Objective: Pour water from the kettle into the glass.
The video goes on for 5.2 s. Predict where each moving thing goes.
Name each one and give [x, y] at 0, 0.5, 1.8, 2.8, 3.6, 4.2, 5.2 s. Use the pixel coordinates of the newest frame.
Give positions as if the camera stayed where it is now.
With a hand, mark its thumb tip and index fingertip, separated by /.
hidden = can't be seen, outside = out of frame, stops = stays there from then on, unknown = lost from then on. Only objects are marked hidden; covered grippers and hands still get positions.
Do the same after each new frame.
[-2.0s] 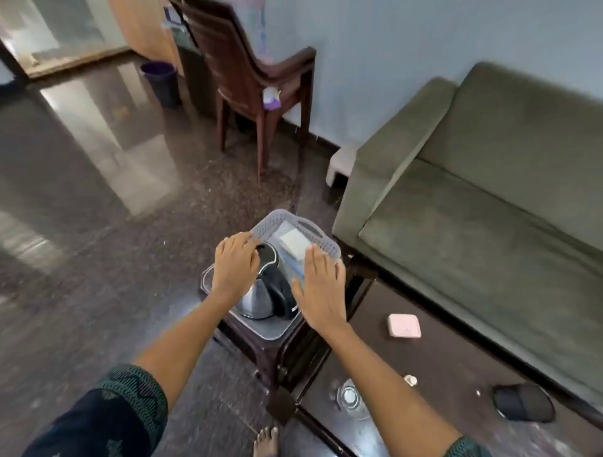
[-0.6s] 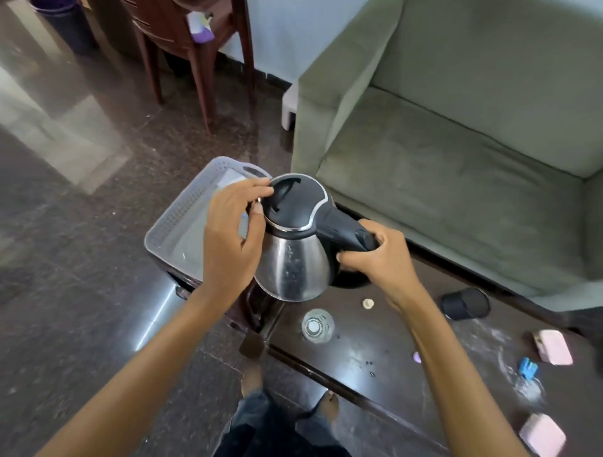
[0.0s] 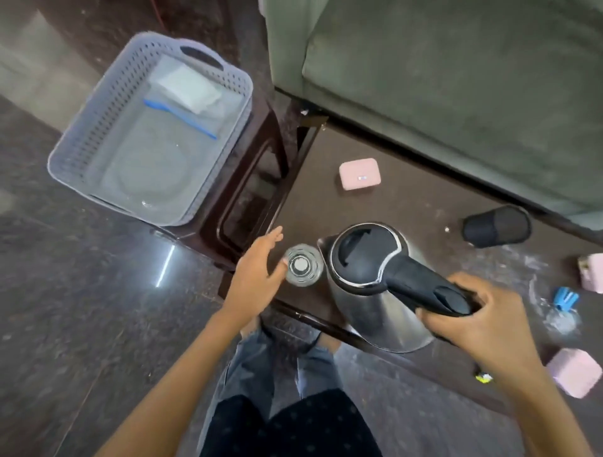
steel electric kettle: [379, 285] [367, 294] [352, 296] [358, 301] stops
left hand: [286, 260]/[282, 227] [311, 293]/[293, 236] [306, 289]/[297, 242] stops
right hand: [421, 317]/[433, 309] [398, 323]/[413, 322] [347, 301]/[381, 307] [354, 307]/[382, 311] stops

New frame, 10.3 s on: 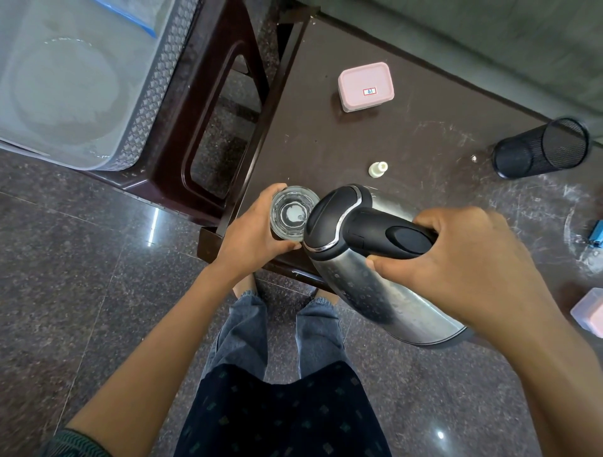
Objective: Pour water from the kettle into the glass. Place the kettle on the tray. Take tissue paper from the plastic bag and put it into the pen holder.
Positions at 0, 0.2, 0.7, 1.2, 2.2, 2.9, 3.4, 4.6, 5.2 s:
steel electric kettle: [375, 262] [376, 260] [374, 247] [347, 158] outside outside outside [156, 55] [156, 55]
clear zip bag with blue seal: [134, 12] [134, 12] [134, 12] [134, 12] [134, 12] [134, 12] outside [464, 163] [455, 169]
white tissue paper: hidden hidden hidden outside outside outside outside [462, 160] [418, 147]
left hand: [303, 244]/[285, 185] [304, 244]/[285, 185] [301, 243]/[286, 185] [258, 174]/[244, 130] outside outside outside [495, 106]/[512, 129] [417, 130]/[407, 113]
right hand: [367, 261]/[418, 267] [370, 259]/[427, 268] [399, 276]/[435, 273] [423, 209]/[471, 182] outside outside outside [482, 151]/[474, 154] [494, 172]/[510, 177]

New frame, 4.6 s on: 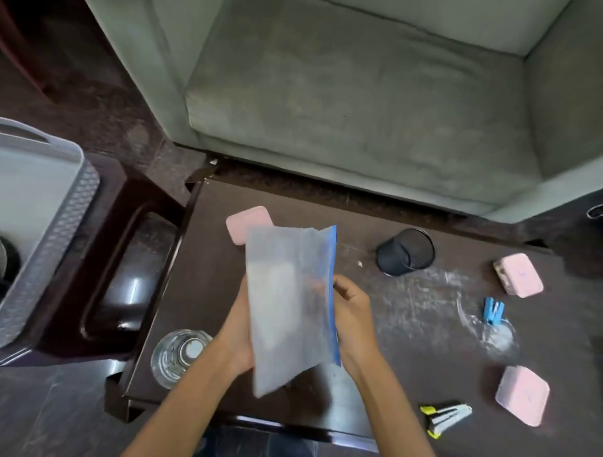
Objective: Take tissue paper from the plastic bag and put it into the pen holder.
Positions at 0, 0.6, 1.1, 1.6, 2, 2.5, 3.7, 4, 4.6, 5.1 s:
clear zip bag with blue seal: [290, 303] [304, 299] [313, 301] [317, 307] [309, 297] [252, 262] [256, 289] stops
white tissue paper: [278, 306] [265, 287] [275, 289] [279, 297] [310, 284] [349, 264] [395, 293] [400, 285] [382, 281] [392, 275]
left hand: [289, 264]/[305, 279] [263, 273]/[258, 258] [272, 272]/[266, 255] [262, 265]/[274, 262] [256, 258]/[265, 258] [214, 260]/[221, 244] [416, 314]/[401, 279] [390, 275]/[413, 282] [371, 268]/[376, 265] [389, 270]/[384, 265]
right hand: [313, 285]/[309, 287] [339, 295]/[353, 296] [333, 288]/[324, 269] [325, 279]/[310, 284] [333, 269]/[330, 269] [359, 270]/[362, 254] [419, 284]/[402, 272] [410, 280]/[408, 285] [387, 292]/[381, 284] [392, 274]/[384, 270]

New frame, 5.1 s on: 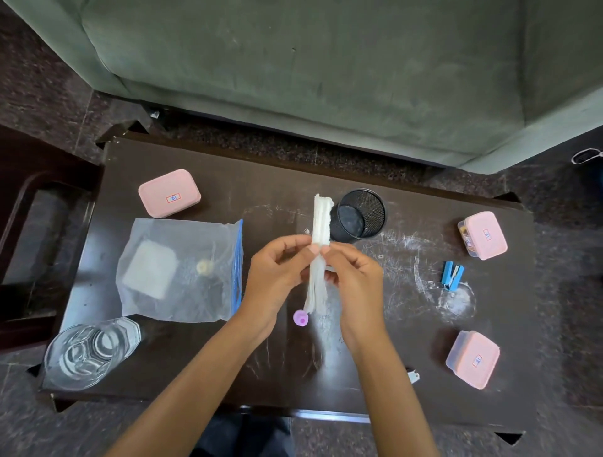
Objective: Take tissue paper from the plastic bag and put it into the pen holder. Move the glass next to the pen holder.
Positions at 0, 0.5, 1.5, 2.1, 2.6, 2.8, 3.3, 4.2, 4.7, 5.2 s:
clear drinking glass: [90, 352] [90, 352] [90, 352] [90, 352] [90, 352] [90, 352] [90, 352] [105, 347] [210, 308] [308, 238]
white tissue paper: [319, 253] [309, 257] [326, 235] [357, 234] [370, 211] [367, 206] [375, 202] stops
left hand: [316, 247]/[315, 239] [289, 246]/[299, 244] [306, 251]/[296, 238] [283, 227]/[297, 225] [297, 226]/[310, 220] [300, 228]/[313, 221] [230, 255]/[247, 251] [114, 380]/[105, 327] [211, 356]/[226, 285] [311, 262]/[315, 207]
right hand: [322, 250]/[314, 245] [318, 253]/[312, 253] [327, 252]/[331, 233] [401, 247]/[395, 226] [412, 196]/[395, 186] [393, 197]/[396, 173] [344, 242]/[346, 214] [250, 281]/[246, 265] [355, 269]/[342, 253] [333, 239]/[392, 214]

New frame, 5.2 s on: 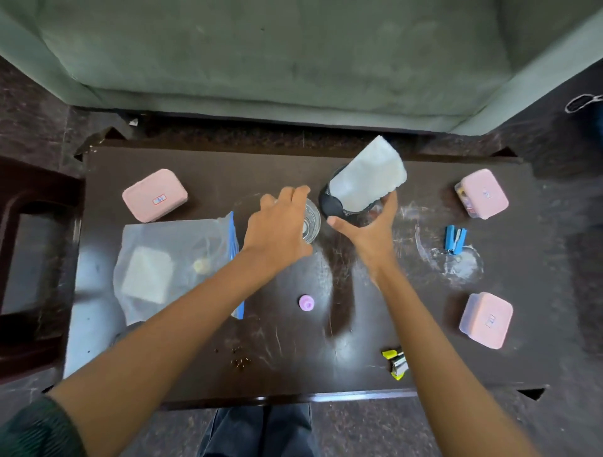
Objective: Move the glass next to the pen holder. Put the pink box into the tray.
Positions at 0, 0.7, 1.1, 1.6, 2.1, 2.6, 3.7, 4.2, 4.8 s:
white tissue paper: [368, 175] [383, 202] [377, 200] stops
black mesh pen holder: [345, 201] [356, 224] stops
small pink lidded box: [154, 195] [154, 195] [154, 195] [154, 195] [154, 195] [165, 191] [293, 226] [320, 234] outside
small pink lidded box: [486, 319] [486, 319] [486, 319] [486, 319] [486, 319] [486, 319] [486, 319] [495, 293] [177, 297]
left hand: [308, 244]/[304, 187] [315, 240]/[319, 186] [316, 247]/[294, 188] [316, 246]/[296, 187] [319, 249]/[292, 181] [181, 216]/[142, 173] [300, 246]/[269, 196] [327, 255]/[299, 201] [3, 237]/outside
right hand: [327, 218]/[385, 184] [346, 237]/[383, 206] [342, 237]/[377, 203] [340, 236]/[379, 204] [339, 247]/[376, 212] [336, 287]/[365, 254] [458, 317]/[491, 292] [472, 303]/[500, 282] [176, 336]/[178, 249]

